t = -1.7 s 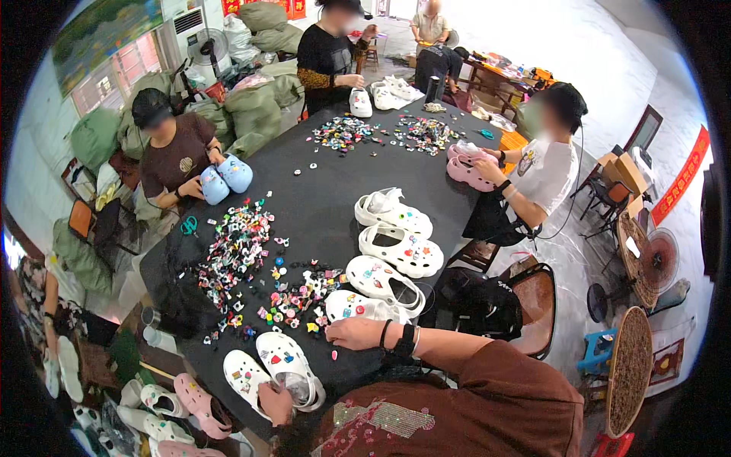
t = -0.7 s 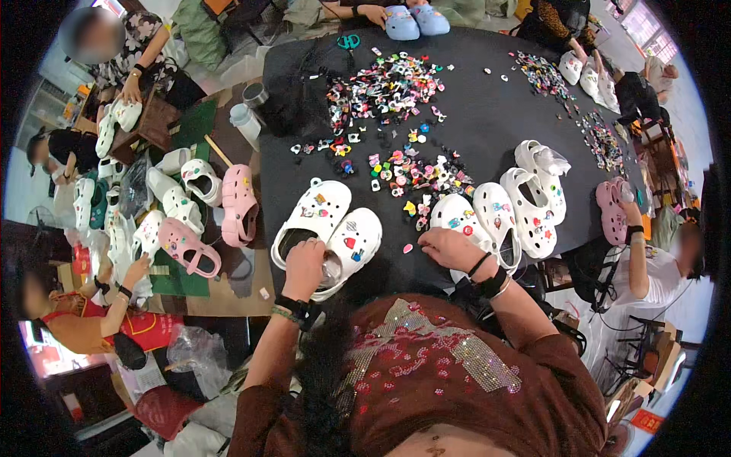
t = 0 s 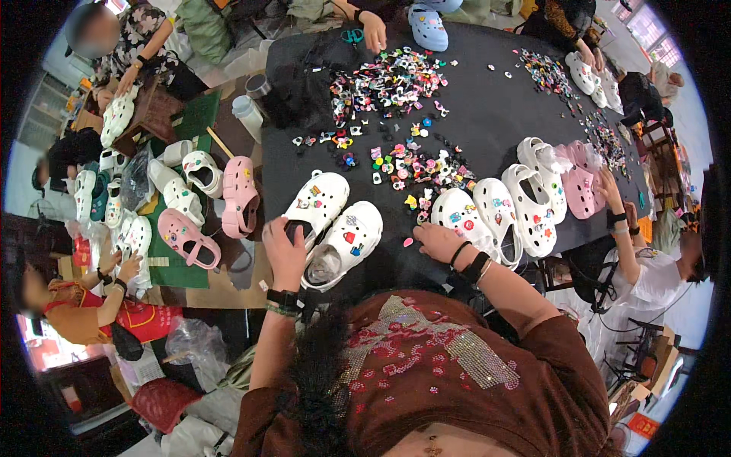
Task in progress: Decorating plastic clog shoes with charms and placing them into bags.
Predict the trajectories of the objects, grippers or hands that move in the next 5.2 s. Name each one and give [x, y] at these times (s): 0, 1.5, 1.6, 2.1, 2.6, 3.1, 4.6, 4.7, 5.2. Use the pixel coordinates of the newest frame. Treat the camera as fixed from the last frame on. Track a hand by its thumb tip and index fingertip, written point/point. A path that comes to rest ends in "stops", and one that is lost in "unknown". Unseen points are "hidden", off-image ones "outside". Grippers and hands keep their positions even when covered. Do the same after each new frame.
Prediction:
small pink charm: [408, 241] hidden hidden hidden [372, 212] [361, 231] hidden hidden hidden
left hand: [299, 231]/[285, 219] [316, 228]/[297, 218] [324, 231]/[307, 223] [241, 264]/[245, 269] [268, 262]/[263, 260] [330, 267]/[323, 254] [344, 260]/[336, 252] [345, 260]/[337, 251] [298, 222]/[310, 231]
right hand: [423, 249]/[420, 237] [408, 226]/[412, 220] [409, 221]/[413, 215] [409, 203]/[411, 195] [375, 214]/[380, 207] [369, 241]/[368, 236] [369, 238]/[354, 207] [371, 238]/[354, 210] [384, 253]/[374, 224]

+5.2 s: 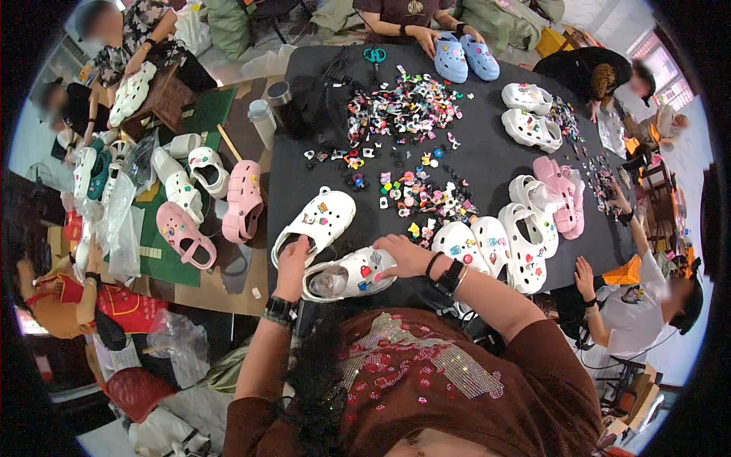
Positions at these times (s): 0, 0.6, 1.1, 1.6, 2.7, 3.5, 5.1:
white clog with charms: [314, 226] [320, 225] [318, 224] [318, 225] [313, 230] [324, 239] [164, 175]
white clog with charms and plastic stuffing: [349, 275] [358, 273] [358, 273] [358, 273] [358, 273] [352, 282] [195, 171]
white clog with charms and plastic stuffing: [460, 251] [460, 251] [460, 251] [460, 251] [460, 251] hidden [461, 270]
small white charm: hidden hidden [379, 197] [364, 208] hidden hidden hidden
left hand: [301, 238]/[311, 247] [315, 226]/[319, 223] [327, 228]/[327, 214] [323, 225]/[329, 220] [324, 221]/[331, 224] [339, 276]/[322, 255] [169, 209]/[164, 207]
right hand: [381, 277]/[375, 248] [412, 218]/[412, 209] [382, 215]/[380, 198] [365, 210]/[366, 205] [351, 221]/[334, 187] [373, 237]/[377, 218] [444, 267]/[446, 261]

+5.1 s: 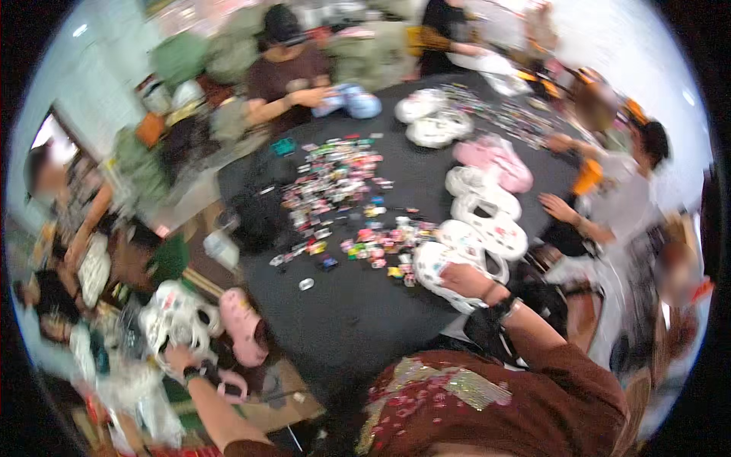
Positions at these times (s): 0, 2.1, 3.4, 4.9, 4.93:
white clog with charms: [163, 328] [183, 343] stops
white clog with charms and plastic stuffing: [448, 276] [320, 319] [315, 325] [309, 323] [309, 323]
white clog with charms: [472, 248] [361, 296] [358, 322] [340, 336] [340, 336]
left hand: [182, 356]/[177, 357] [327, 344]/[295, 318] [342, 347]/[337, 338] [355, 339]/[354, 332] [356, 339]/[355, 333]
right hand: [438, 283]/[437, 278] [358, 327]/[360, 326] [381, 321]/[378, 313] [365, 333]/[349, 319] [365, 333]/[349, 318]

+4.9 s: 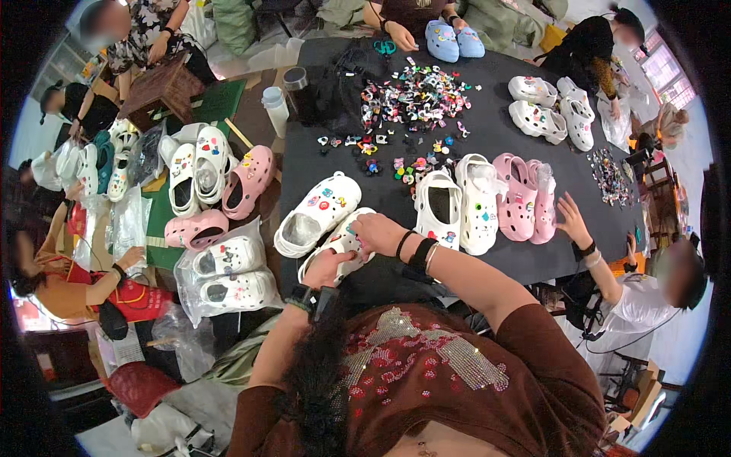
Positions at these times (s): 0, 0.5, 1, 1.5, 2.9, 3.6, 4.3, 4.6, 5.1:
white clog with charms: [340, 244] [341, 246] [336, 249] [340, 242] [360, 247] [339, 258] [343, 265] stops
pair of white clogs in clear bag: [230, 274] [230, 274] [230, 274] [230, 274] [225, 280] [214, 287] [454, 221] [588, 191] [591, 207]
left hand: [352, 257]/[354, 250] [353, 255]/[356, 250] [343, 261]/[345, 253] [339, 263]/[339, 258] [247, 307]/[244, 306] [191, 288]/[189, 291] [476, 310]/[516, 299] [416, 226]/[432, 196] [197, 332]/[188, 329]
right hand: [364, 256]/[357, 233] [365, 247]/[362, 237] [362, 244]/[361, 240] [360, 254]/[356, 241] [382, 242]/[377, 232] [352, 255]/[345, 235] [519, 270]/[525, 247] [639, 186]/[642, 178] [598, 192]/[593, 189]

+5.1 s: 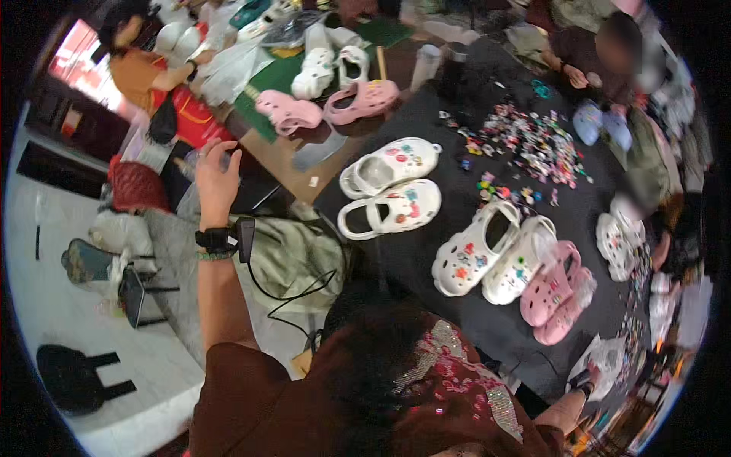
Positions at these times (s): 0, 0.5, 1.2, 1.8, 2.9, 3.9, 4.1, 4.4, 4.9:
pair of white clogs in clear bag: [598, 366] hidden hidden hidden hidden hidden hidden hidden [615, 440]
pair of blue clogs in clear bag: hidden hidden hidden [292, 233] [305, 254] [237, 231] [220, 199] [318, 142] [611, 293]
green woven sack: [288, 260] [288, 260] [277, 240] [266, 220] [265, 233] stops
left hand: [245, 150]/[240, 143] [267, 246]/[268, 248] [317, 239]/[307, 247] [335, 212]/[338, 210] [323, 262]/[318, 271] [265, 267]/[258, 270] [244, 248]/[234, 249] [301, 223]/[289, 212] [473, 304]/[509, 299]
right hand: [614, 359]/[613, 353] [622, 280]/[632, 269] [371, 242]/[365, 238] [385, 243]/[381, 241] [382, 233]/[378, 235] [353, 246]/[351, 242] [349, 248]/[348, 237] [360, 216]/[378, 191] [540, 294]/[540, 266]

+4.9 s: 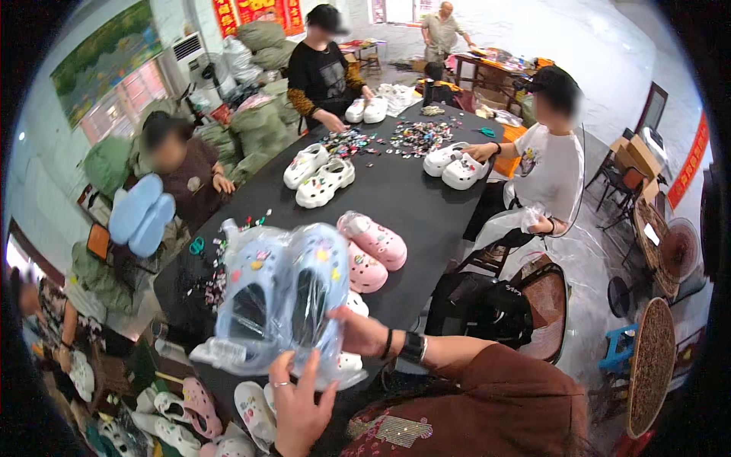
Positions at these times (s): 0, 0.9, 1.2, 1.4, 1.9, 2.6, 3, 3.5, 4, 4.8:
pair of blue clogs in clear bag: [280, 299] [393, 183] [389, 188] stops
pair of white clogs in clear bag: outside outside outside outside outside outside [216, 355] [358, 116] [407, 148] [400, 147]
left hand: [328, 386]/[316, 363] [279, 428]/[265, 424] outside outside outside outside [206, 406]/[198, 392] [206, 374]/[203, 364] [235, 410]/[228, 408] [242, 443]/[233, 439]
right hand: [330, 313]/[311, 311] [410, 192]/[408, 199] [441, 157]/[437, 162] [431, 169]/[426, 170] [355, 230]/[351, 226] outside [240, 361]/[230, 368] [382, 87]/[374, 89] [407, 165]/[409, 163] [388, 178]/[384, 172]

